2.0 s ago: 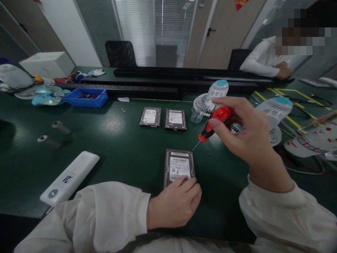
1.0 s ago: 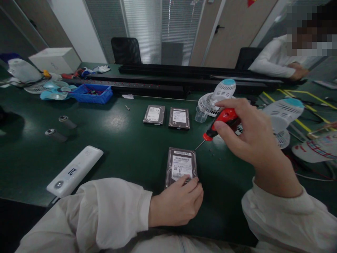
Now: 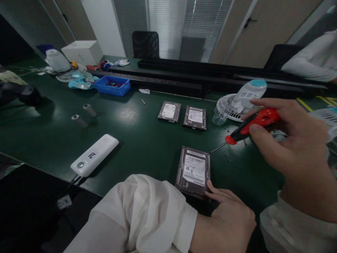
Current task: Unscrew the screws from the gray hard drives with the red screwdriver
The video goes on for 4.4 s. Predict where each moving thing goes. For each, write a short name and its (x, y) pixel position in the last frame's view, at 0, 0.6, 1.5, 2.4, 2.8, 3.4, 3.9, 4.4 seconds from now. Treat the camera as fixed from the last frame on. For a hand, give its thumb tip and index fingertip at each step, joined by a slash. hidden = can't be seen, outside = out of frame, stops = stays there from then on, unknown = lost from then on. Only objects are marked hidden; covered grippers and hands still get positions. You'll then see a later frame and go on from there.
left hand: (231, 203)/(220, 191) (224, 199)/(220, 190) (230, 201)/(220, 190) (228, 203)/(220, 188) (228, 201)/(220, 189) (226, 202)/(219, 189) (228, 202)/(219, 189) (225, 202)/(220, 189)
right hand: (247, 126)/(245, 105) (249, 121)/(246, 106) (252, 127)/(246, 105) (252, 125)/(245, 106) (253, 126)/(241, 107) (240, 126)/(246, 111) (244, 123)/(246, 111) (248, 122)/(243, 111)

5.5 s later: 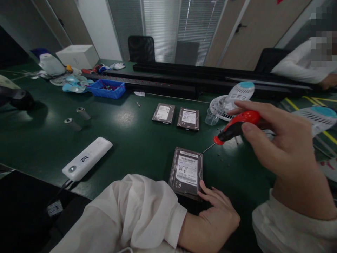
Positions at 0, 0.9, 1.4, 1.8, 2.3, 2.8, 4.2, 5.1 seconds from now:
right hand: (240, 123)/(232, 105) (233, 124)/(232, 105) (220, 126)/(235, 112) (237, 125)/(233, 102) (232, 126)/(232, 109) (231, 124)/(231, 108) (231, 126)/(232, 110) (232, 125)/(232, 105)

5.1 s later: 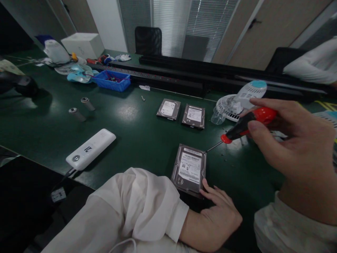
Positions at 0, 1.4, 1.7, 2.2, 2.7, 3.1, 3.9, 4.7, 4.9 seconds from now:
right hand: (245, 123)/(247, 102) (242, 123)/(244, 99) (233, 125)/(244, 107) (237, 125)/(248, 111) (236, 127)/(246, 113) (238, 129)/(247, 115) (243, 122)/(240, 111) (239, 127)/(243, 107) (236, 126)/(242, 108)

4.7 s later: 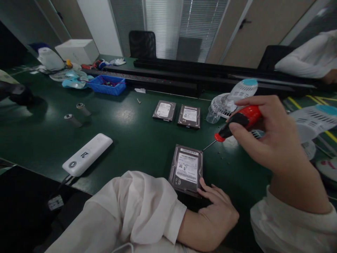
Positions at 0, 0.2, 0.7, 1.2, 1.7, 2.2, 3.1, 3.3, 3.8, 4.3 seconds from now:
right hand: (229, 126)/(232, 106) (227, 124)/(231, 107) (235, 120)/(233, 104) (242, 121)/(233, 104) (235, 121)/(234, 104) (233, 121)/(234, 107) (223, 131)/(232, 105) (222, 129)/(229, 108) (238, 123)/(235, 102) (239, 124)/(233, 105)

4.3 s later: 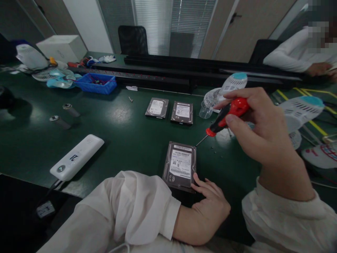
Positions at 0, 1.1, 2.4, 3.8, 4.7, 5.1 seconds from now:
red and black screwdriver: (220, 122) (221, 123) (228, 166) (215, 174) (219, 172) (219, 172)
left hand: (210, 188)/(206, 180) (210, 188)/(206, 180) (210, 190)/(206, 180) (181, 184)/(190, 176) (184, 184)/(192, 175) (185, 185)/(192, 174)
right hand: (227, 117)/(221, 98) (215, 122)/(221, 100) (221, 169)/(220, 165) (207, 193)/(203, 172) (217, 152)/(215, 149) (218, 152)/(216, 154)

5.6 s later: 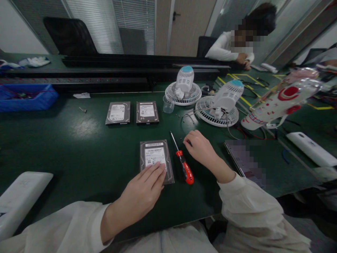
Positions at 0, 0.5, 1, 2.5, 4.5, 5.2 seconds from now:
red and black screwdriver: (183, 162) (183, 162) (183, 162) (183, 162) (189, 136) (181, 137)
right hand: (185, 141)/(184, 145) (184, 140)/(184, 143) (170, 155)/(172, 157) (168, 156)/(171, 161) (193, 130)/(201, 99) (185, 134)/(194, 103)

